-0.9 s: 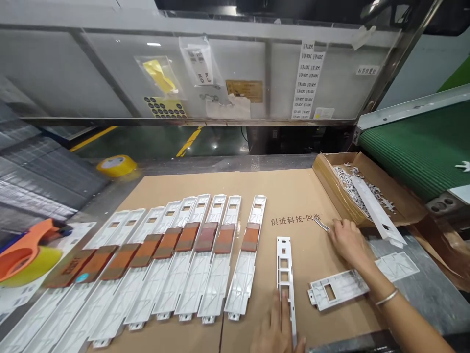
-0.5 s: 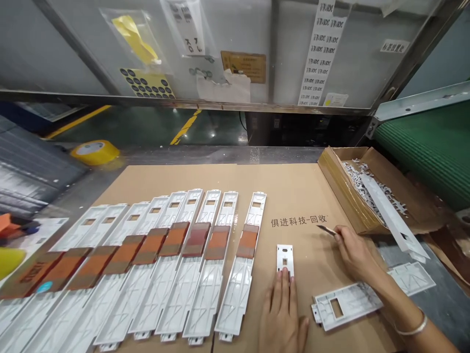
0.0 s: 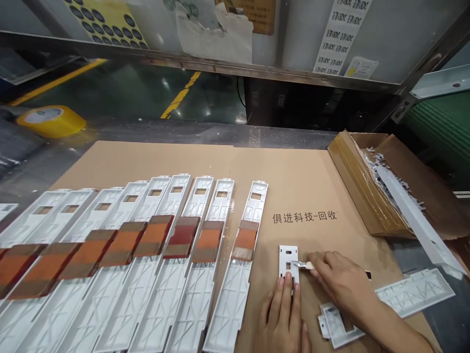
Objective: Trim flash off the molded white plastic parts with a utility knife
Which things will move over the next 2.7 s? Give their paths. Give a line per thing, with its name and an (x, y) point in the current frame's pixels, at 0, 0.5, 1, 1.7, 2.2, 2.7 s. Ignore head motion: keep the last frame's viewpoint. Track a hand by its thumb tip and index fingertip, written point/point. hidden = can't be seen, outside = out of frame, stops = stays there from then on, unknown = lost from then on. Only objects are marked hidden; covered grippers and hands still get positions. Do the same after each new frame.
silver utility knife: (329, 270) (327, 269) (326, 268) (321, 246) (293, 221) (300, 222)
right hand: (315, 268)/(309, 259) (312, 267)/(307, 261) (312, 266)/(307, 262) (307, 253)/(309, 253) (291, 238)/(296, 239) (291, 239)/(295, 246)

